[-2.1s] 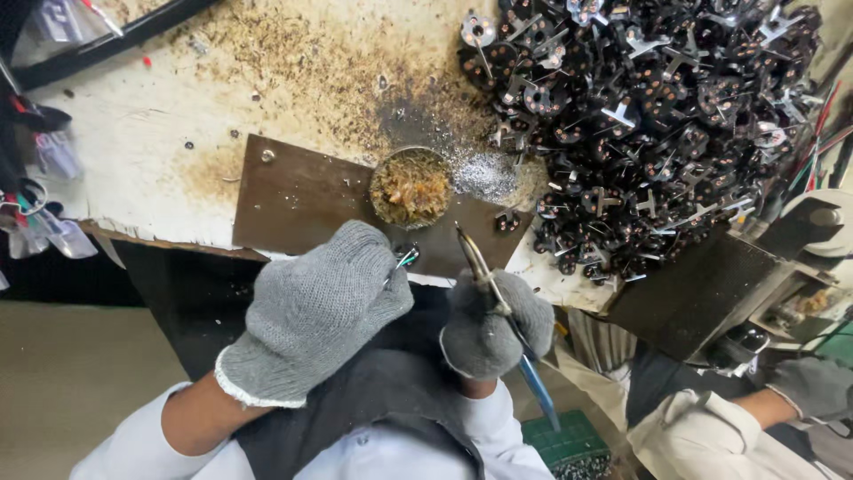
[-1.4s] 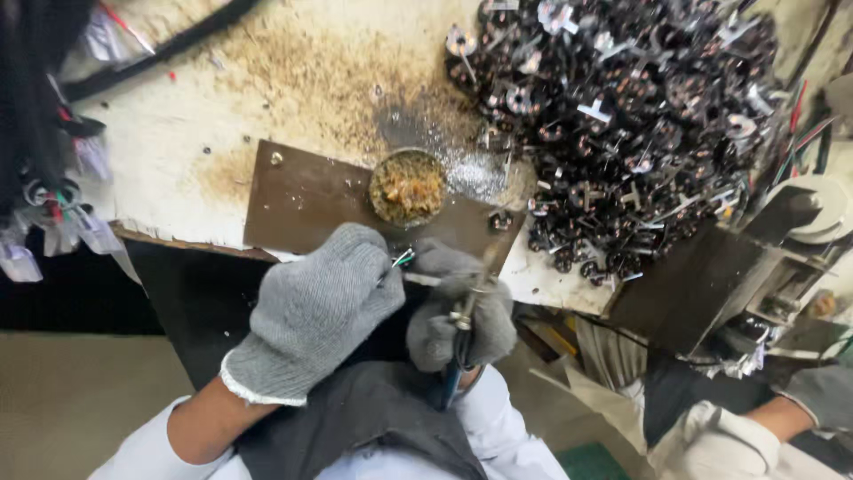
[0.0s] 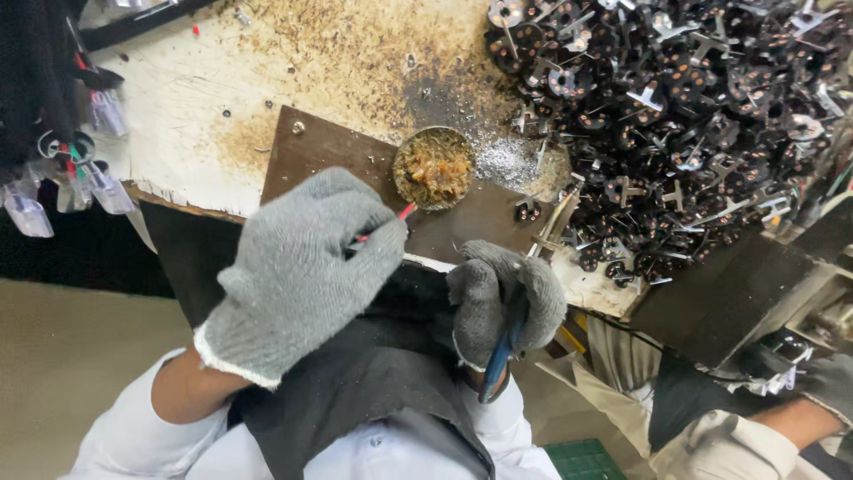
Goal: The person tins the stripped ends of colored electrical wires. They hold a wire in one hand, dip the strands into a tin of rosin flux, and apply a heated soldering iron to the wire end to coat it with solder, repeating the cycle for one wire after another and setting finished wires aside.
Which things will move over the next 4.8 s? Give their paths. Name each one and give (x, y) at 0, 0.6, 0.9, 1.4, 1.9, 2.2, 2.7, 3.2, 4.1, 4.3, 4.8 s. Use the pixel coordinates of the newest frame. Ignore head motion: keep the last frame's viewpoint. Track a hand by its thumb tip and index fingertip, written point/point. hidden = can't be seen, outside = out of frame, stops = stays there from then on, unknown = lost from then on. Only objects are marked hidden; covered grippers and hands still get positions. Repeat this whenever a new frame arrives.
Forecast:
soldering iron with blue handle: (522, 293) (449, 299) (441, 286) (451, 293) (453, 287) (453, 292) (510, 321) (490, 338) (492, 316) stops
black cable with colored wires: (373, 233) (385, 256) (389, 239) (383, 235) (396, 239) (399, 242) (398, 240) (407, 244) (401, 239) (402, 240) (408, 234)
small round black connector: (420, 261) (414, 252) (418, 252) (408, 241) (412, 235) (412, 235) (412, 232) (412, 235) (411, 225) stops
left hand: (391, 237)/(378, 233) (398, 256)/(392, 248) (399, 236)/(392, 233) (392, 233)/(382, 224) (406, 246)/(392, 232) (405, 254)/(392, 243) (407, 252)/(390, 243) (410, 259)/(396, 246) (410, 248)/(393, 237) (412, 251)/(396, 235) (415, 253)/(396, 242)
right hand: (484, 277)/(503, 264) (443, 279)/(448, 252) (397, 265)/(437, 260) (402, 261)/(428, 259) (416, 251)/(426, 245) (420, 252)/(427, 255) (463, 281)/(461, 273) (463, 306)/(468, 293) (454, 309)/(459, 289) (454, 308)/(461, 288) (454, 298)/(462, 281)

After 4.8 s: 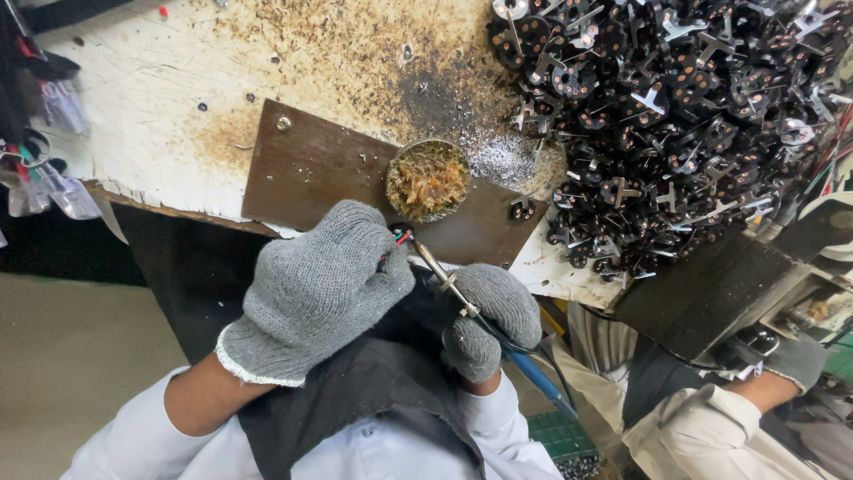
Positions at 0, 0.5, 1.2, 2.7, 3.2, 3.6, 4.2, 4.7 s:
soldering iron with blue handle: (482, 320) (482, 327) (470, 348) (554, 313) (531, 318) (530, 282) (496, 307) (481, 270)
black cable with colored wires: (396, 243) (398, 242) (399, 245) (391, 238) (391, 243) (337, 223) (364, 208) (365, 207)
small round black connector: (401, 232) (401, 233) (401, 238) (400, 229) (402, 228) (356, 206) (389, 191) (389, 190)
small round black connector: (521, 209) (521, 209) (521, 209) (521, 209) (521, 209) (521, 209) (521, 209) (448, 221)
left hand: (403, 262)/(384, 251) (405, 254)/(383, 250) (406, 265)/(385, 255) (398, 250)/(381, 244) (410, 232)/(393, 234) (356, 219)/(331, 227) (382, 208)/(362, 207) (381, 205)/(361, 203)
right hand: (442, 303)/(449, 285) (449, 293)/(455, 280) (440, 318)/(455, 295) (531, 321)/(519, 281) (545, 250)/(560, 230) (478, 224)/(529, 205) (480, 230)/(501, 221) (439, 229)/(471, 218)

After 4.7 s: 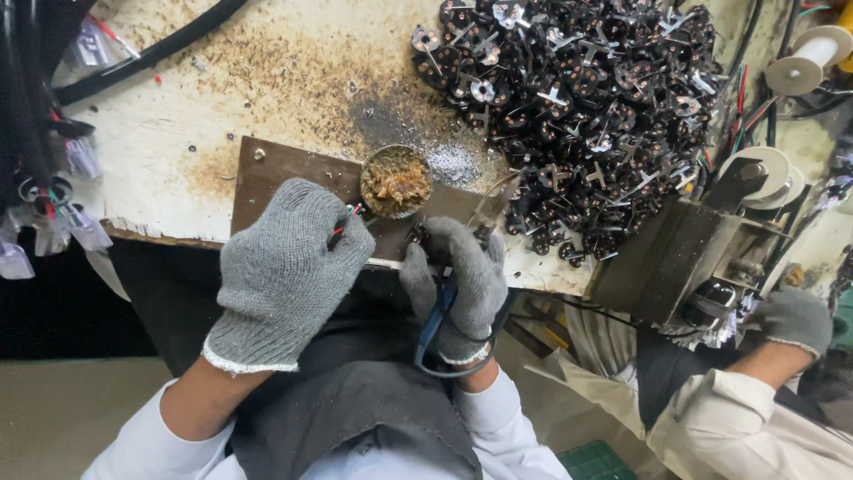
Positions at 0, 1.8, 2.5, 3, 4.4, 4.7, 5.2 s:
soldering iron with blue handle: (456, 273) (440, 266) (487, 293) (502, 331) (481, 314) (498, 286) (443, 288)
black cable with colored wires: hidden hidden hidden (399, 327) (380, 319) (365, 284) (340, 268)
small round black connector: (418, 233) (393, 233) stops
left hand: (355, 223)/(337, 224) outside (60, 106)/(23, 94) (348, 337)/(359, 300) (397, 349)/(383, 346) (379, 277)/(372, 271) (360, 238)/(347, 236)
right hand: (414, 245)/(437, 227) (432, 234)/(442, 217) (472, 251)/(481, 230) (442, 301)/(476, 271) (418, 309)/(472, 268) (442, 272)/(499, 244) (399, 268)/(422, 259)

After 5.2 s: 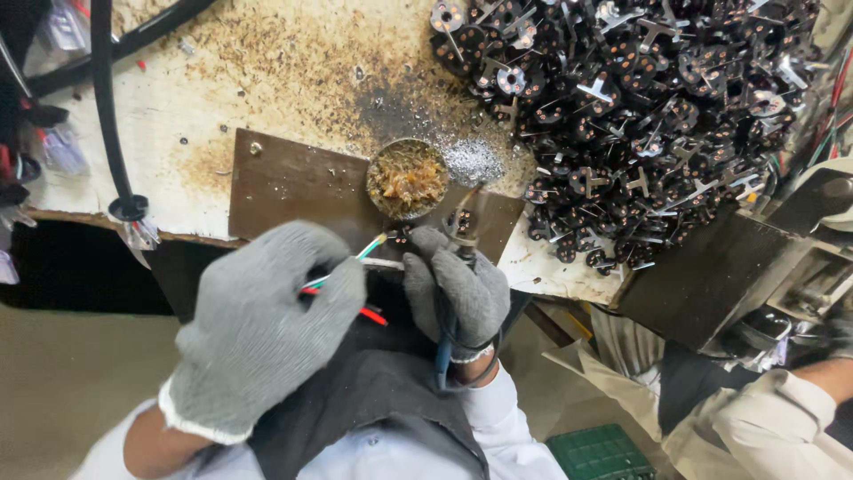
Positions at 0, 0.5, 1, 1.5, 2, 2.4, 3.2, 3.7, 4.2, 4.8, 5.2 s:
soldering iron with blue handle: (453, 291) (491, 317) (483, 346) (478, 346) (486, 329) (498, 332) (466, 347) (473, 337) (561, 321) (512, 302) (462, 312)
black cable with colored wires: (340, 273) (355, 265) (362, 279) (362, 275) (364, 275) (369, 271) stops
small round black connector: (403, 235) (387, 246) stops
left hand: (363, 241)/(350, 238) (375, 256)/(367, 245) (376, 283)/(366, 270) (382, 274)/(373, 257) (380, 279)/(362, 269) (390, 270)/(371, 263) (390, 278)/(371, 267) (383, 281)/(368, 267) (384, 269)/(364, 261) (388, 270)/(368, 264) (386, 276)/(367, 263)
right hand: (409, 264)/(432, 260) (454, 299)/(457, 282) (451, 313)/(454, 303) (442, 321)/(444, 309) (446, 305)/(447, 293) (457, 288)/(462, 282) (433, 339)/(443, 309) (444, 327)/(454, 299) (555, 322)/(544, 296) (503, 324)/(556, 288) (442, 280)/(423, 276)

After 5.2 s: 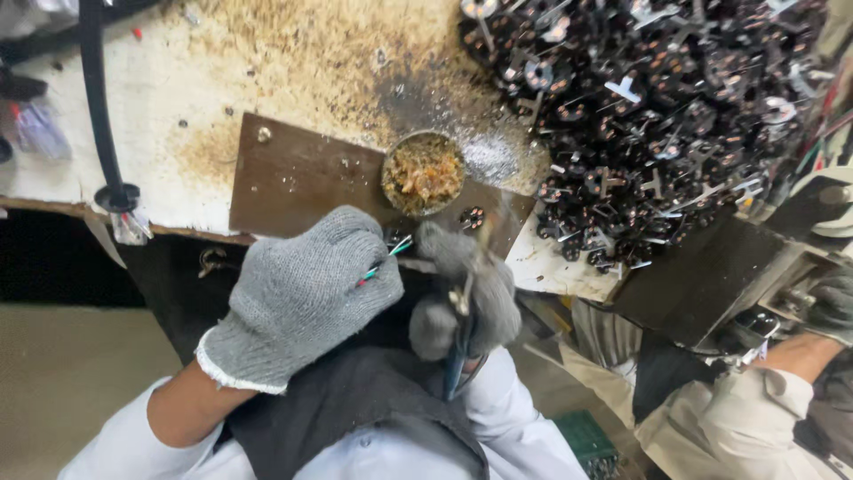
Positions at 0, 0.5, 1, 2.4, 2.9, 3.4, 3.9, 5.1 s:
soldering iron with blue handle: (464, 309) (535, 327) (499, 318) (523, 310) (493, 306) (513, 280) (451, 301) (493, 323)
black cable with colored wires: (377, 267) (370, 265) (372, 263) (404, 292) (403, 315) (384, 245) (368, 271) (382, 264)
small round black connector: (400, 241) (400, 240) (401, 239) (423, 269) (430, 283) (419, 271) (408, 258) (392, 243)
left hand: (392, 274)/(373, 260) (390, 266)/(371, 252) (394, 267)/(372, 251) (407, 318)/(402, 294) (417, 325)/(413, 304) (388, 254)/(376, 246) (391, 271)/(382, 258) (400, 269)/(380, 261)
right hand: (444, 277)/(423, 272) (500, 308)/(496, 271) (461, 308)/(449, 284) (456, 295)/(498, 282) (430, 302)/(488, 275) (475, 271)/(537, 267) (446, 267)/(438, 239) (447, 298)/(447, 283)

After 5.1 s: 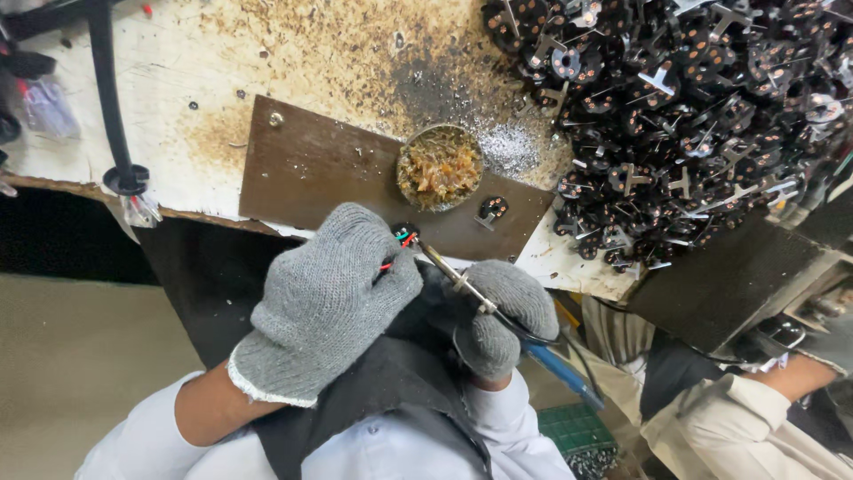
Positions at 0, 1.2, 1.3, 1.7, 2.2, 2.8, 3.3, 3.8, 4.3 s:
soldering iron with blue handle: (504, 320) (484, 329) (514, 305) (503, 325) (485, 327) (493, 326) (527, 307) (509, 309) (621, 345)
black cable with colored wires: (393, 256) (404, 241) (404, 236) (407, 236) (405, 236) (403, 236) (403, 231) stops
right hand: (459, 292)/(459, 277) (454, 305)/(458, 281) (457, 303)/(463, 273) (456, 301)/(463, 278) (454, 311)/(453, 291) (454, 300)/(452, 283) (494, 297)/(483, 279) (453, 279)/(452, 275) (544, 282)/(562, 261)

